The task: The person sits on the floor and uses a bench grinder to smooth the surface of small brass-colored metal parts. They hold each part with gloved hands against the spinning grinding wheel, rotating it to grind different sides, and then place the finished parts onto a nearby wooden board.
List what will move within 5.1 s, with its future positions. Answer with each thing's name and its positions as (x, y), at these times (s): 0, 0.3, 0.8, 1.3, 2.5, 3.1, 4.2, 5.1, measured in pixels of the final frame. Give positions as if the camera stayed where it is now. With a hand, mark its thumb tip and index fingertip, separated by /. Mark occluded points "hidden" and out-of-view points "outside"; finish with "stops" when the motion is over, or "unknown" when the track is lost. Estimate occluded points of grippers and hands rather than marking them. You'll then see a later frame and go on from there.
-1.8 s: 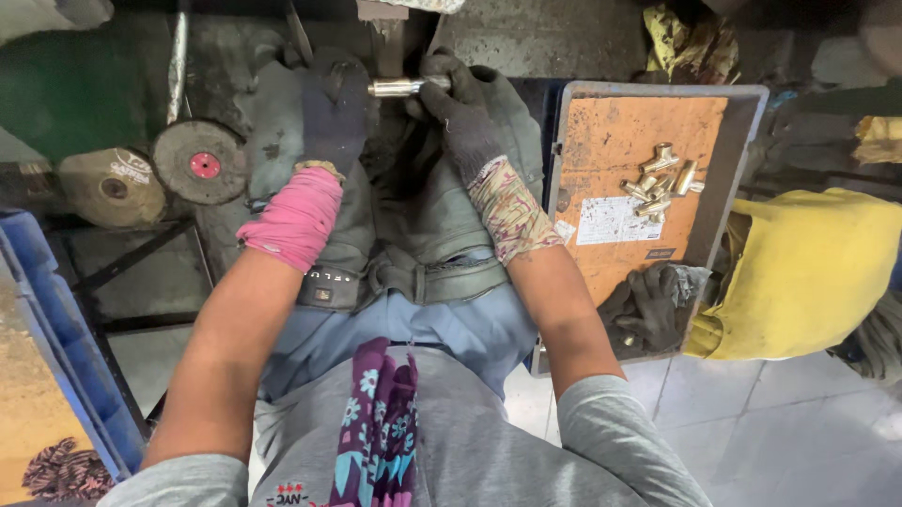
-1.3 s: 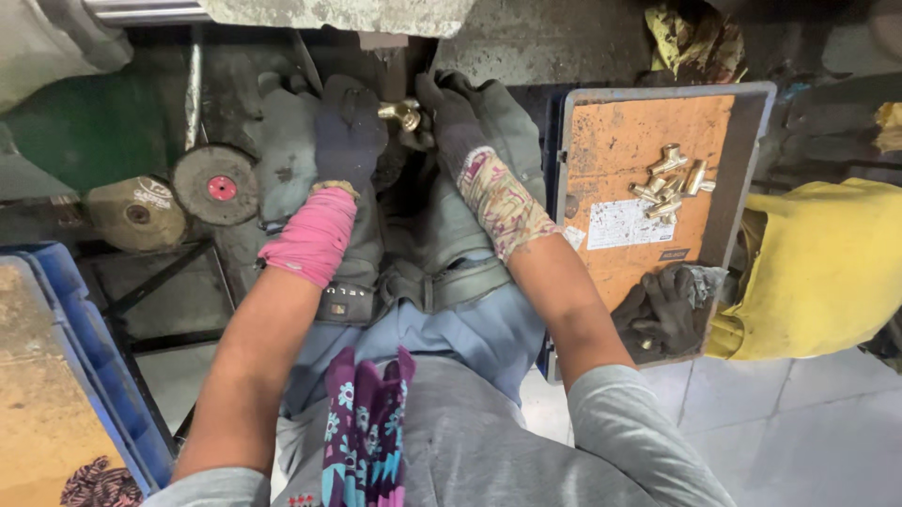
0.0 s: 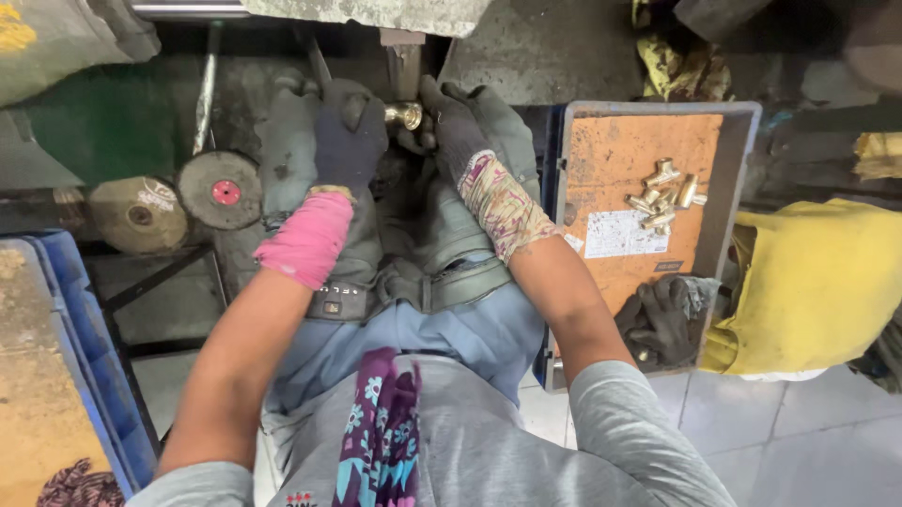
brass tee fitting: (402, 114) (423, 194) (444, 282) (420, 261) hidden hidden hidden hidden
brass tee fitting: (658, 220) (658, 220) (658, 220) (658, 220) (658, 220) (658, 220) (594, 263) (395, 106)
steel holder rod: hidden (458, 149) (445, 231) (426, 210) (601, 228) (649, 247) (611, 279) (427, 108)
dirty gray rag pad: (355, 107) (401, 256) (435, 333) (411, 320) hidden (248, 194) (247, 200) (358, 109)
left hand: (377, 103)/(364, 96) (392, 219)/(406, 231) (445, 310)/(457, 308) (407, 292)/(428, 288) (257, 208)/(244, 189) (277, 209)/(247, 180) (262, 198)/(269, 199) (357, 97)/(361, 100)
right hand: (430, 78)/(426, 83) (461, 166)/(453, 117) (443, 245)/(425, 184) (426, 224)/(414, 163) (607, 241)/(611, 235) (663, 239)/(660, 244) (627, 285)/(615, 270) (435, 105)/(434, 106)

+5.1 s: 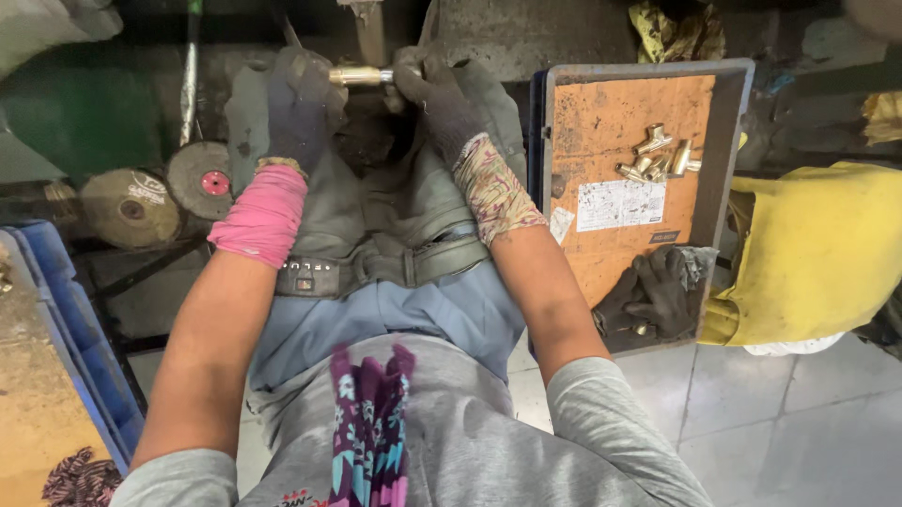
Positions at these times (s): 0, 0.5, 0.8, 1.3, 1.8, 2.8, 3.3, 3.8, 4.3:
brass tee fitting: (355, 76) (364, 94) (357, 86) (362, 92) (359, 94) (352, 88) (365, 86) (370, 102) (363, 83)
dirty gray rag pad: (318, 82) (339, 108) (332, 106) (333, 100) (329, 102) (314, 95) (329, 90) (332, 99) (326, 84)
left hand: (316, 69)/(322, 73) (347, 110)/(339, 91) (333, 91)/(325, 78) (347, 98)/(333, 70) (329, 82)/(329, 79) (314, 82)/(317, 78) (341, 82)/(338, 77) (338, 98)/(330, 83) (327, 69)/(323, 65)
right hand: (397, 73)/(396, 73) (392, 69)/(385, 71) (391, 66)/(382, 75) (396, 61)/(391, 71) (392, 62)/(385, 79) (402, 93)/(396, 76) (399, 80)/(395, 64) (399, 80)/(394, 84) (398, 68)/(393, 61)

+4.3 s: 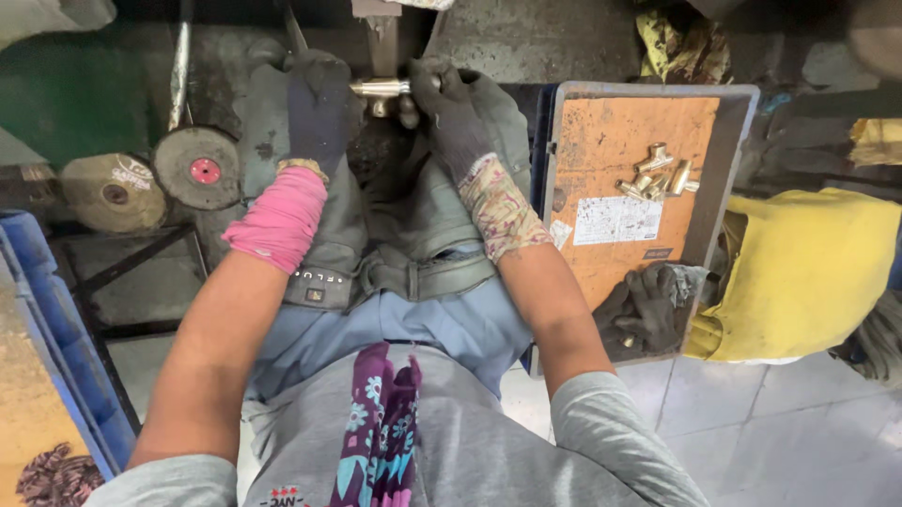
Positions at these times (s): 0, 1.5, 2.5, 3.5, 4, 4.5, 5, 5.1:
brass tee fitting: (376, 90) (382, 96) (434, 266) (372, 236) (353, 247) (358, 238) (402, 134) (402, 114)
steel holder rod: (407, 87) (405, 87) (440, 212) (434, 220) (405, 239) (413, 232) (450, 150) (451, 130)
dirty gray rag pad: (335, 87) (340, 89) (420, 325) (316, 261) (297, 267) (302, 254) (363, 159) (367, 142)
left hand: (339, 72)/(333, 67) (362, 97)/(353, 79) (417, 290)/(436, 300) (338, 265)/(323, 238) (331, 266)/(311, 247) (332, 258)/(318, 233) (348, 109)/(376, 133) (357, 93)/(388, 118)
right hand: (414, 79)/(410, 70) (418, 76)/(403, 71) (443, 213)/(420, 159) (435, 232)/(423, 198) (402, 253)/(387, 223) (406, 244)/(398, 215) (442, 161)/(442, 137) (443, 138)/(443, 119)

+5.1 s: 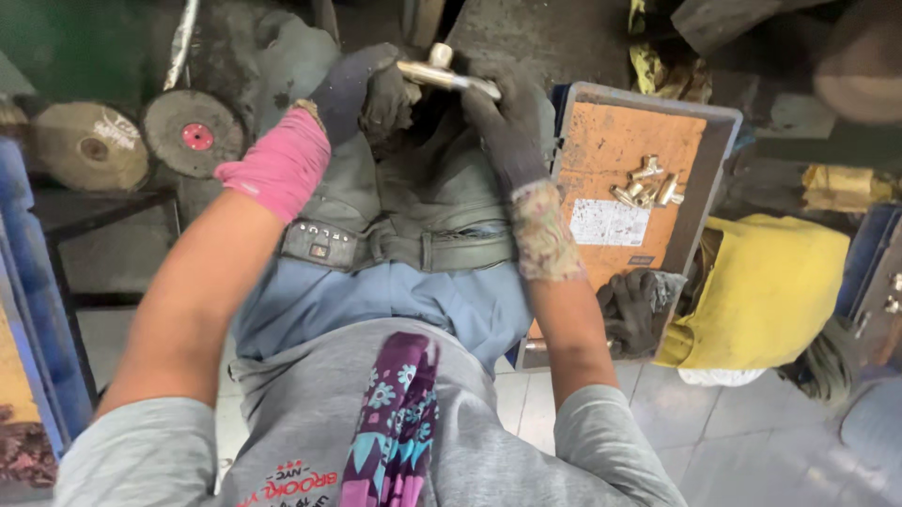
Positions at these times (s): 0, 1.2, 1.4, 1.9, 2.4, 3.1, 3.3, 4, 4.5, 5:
brass tee fitting: (428, 70) (404, 177) (411, 203) (400, 199) (372, 200) hidden hidden hidden hidden hidden
brass tee fitting: (623, 196) (623, 196) (623, 196) (623, 196) (623, 196) (623, 196) (623, 196) (623, 196) (612, 177) (650, 156)
steel holder rod: (476, 87) (415, 221) (405, 250) (396, 248) (395, 229) (462, 161) (463, 159) (612, 218) (605, 202) (638, 169)
dirty gray rag pad: (388, 99) (372, 123) (391, 149) (373, 149) (319, 157) hidden hidden (226, 121) (301, 119) (308, 113)
left hand: (385, 47)/(410, 79) (378, 133)/(399, 120) (400, 166)/(421, 147) (387, 157)/(405, 144) (352, 167)/(354, 162) unknown
right hand: (468, 93)/(470, 76) (412, 239)/(390, 223) (383, 277)/(389, 268) (377, 275)/(369, 245) (380, 247)/(378, 235) (452, 176)/(438, 175) (452, 175)/(438, 170) (610, 222)/(611, 216) (612, 209)/(613, 204) (637, 176)/(634, 171)

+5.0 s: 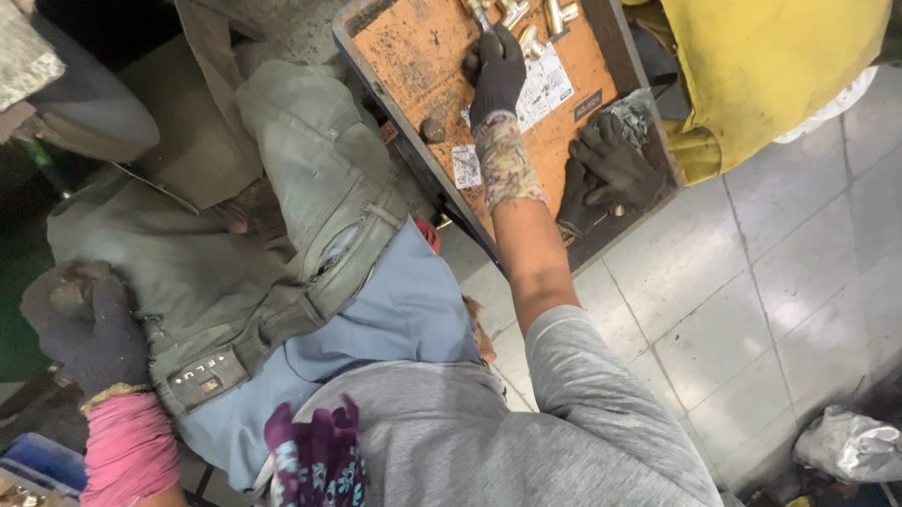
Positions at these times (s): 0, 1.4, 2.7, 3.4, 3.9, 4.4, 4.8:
brass tee fitting: (475, 7) (89, 283) (26, 264) (147, 122) (152, 118) (97, 161) (102, 188)
steel holder rod: (485, 25) (148, 244) (66, 222) (168, 100) (150, 111) (128, 125) (137, 154)
dirty gray rag pad: (70, 293) (87, 316) (53, 291) (139, 162) (154, 153) (74, 200) (63, 227)
brown polishing compound lump: (433, 130) (433, 130) (451, 105) (101, 129) (99, 125) (309, 25) (321, 50)
left hand: (107, 283)/(73, 272) (76, 296)/(87, 281) outside/(20, 250) (109, 138)/(119, 129) (118, 122)/(128, 117) (50, 180)/(70, 175) (56, 219)/(64, 200)
right hand: (489, 36)/(484, 31) (267, 176)/(230, 123) (442, 99)/(442, 97) (134, 145)/(122, 124) (104, 127)/(120, 131) (308, 52)/(318, 16) (282, 90)/(282, 48)

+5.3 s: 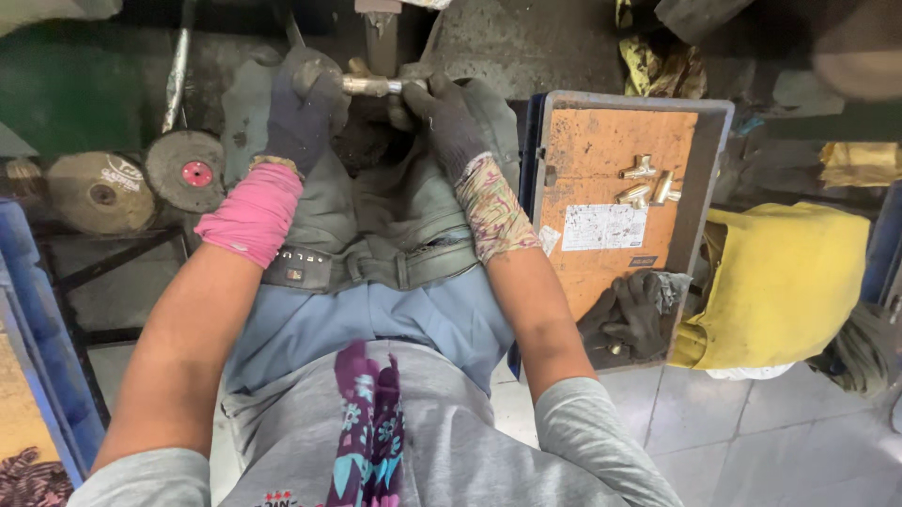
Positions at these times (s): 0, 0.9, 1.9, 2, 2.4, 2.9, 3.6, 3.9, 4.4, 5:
brass tee fitting: (364, 86) (366, 105) (371, 99) (371, 94) (378, 105) (367, 82) (383, 101) (365, 81) (372, 99) (464, 160)
steel holder rod: (404, 86) (391, 98) (392, 92) (392, 88) (394, 99) (406, 84) (403, 103) (403, 82) (393, 90) (499, 149)
dirty gray rag pad: (321, 87) (329, 100) (330, 89) (327, 85) (334, 95) (327, 77) (339, 90) (321, 77) (329, 88) (262, 299)
left hand: (330, 82)/(324, 72) (340, 83)/(337, 83) (341, 73)/(339, 80) (340, 70)/(338, 78) (346, 84)/(342, 89) (340, 65)/(339, 71) (353, 85)/(345, 75) (335, 66)/(331, 73) (344, 79)/(339, 75) (264, 322)/(279, 310)
right hand: (404, 85)/(400, 88) (404, 77)/(395, 87) (403, 68)/(399, 88) (404, 65)/(401, 86) (406, 68)/(399, 92) (406, 86)/(404, 65) (408, 79)/(396, 98) (413, 84)/(410, 67) (407, 74)/(391, 79) (512, 135)/(486, 133)

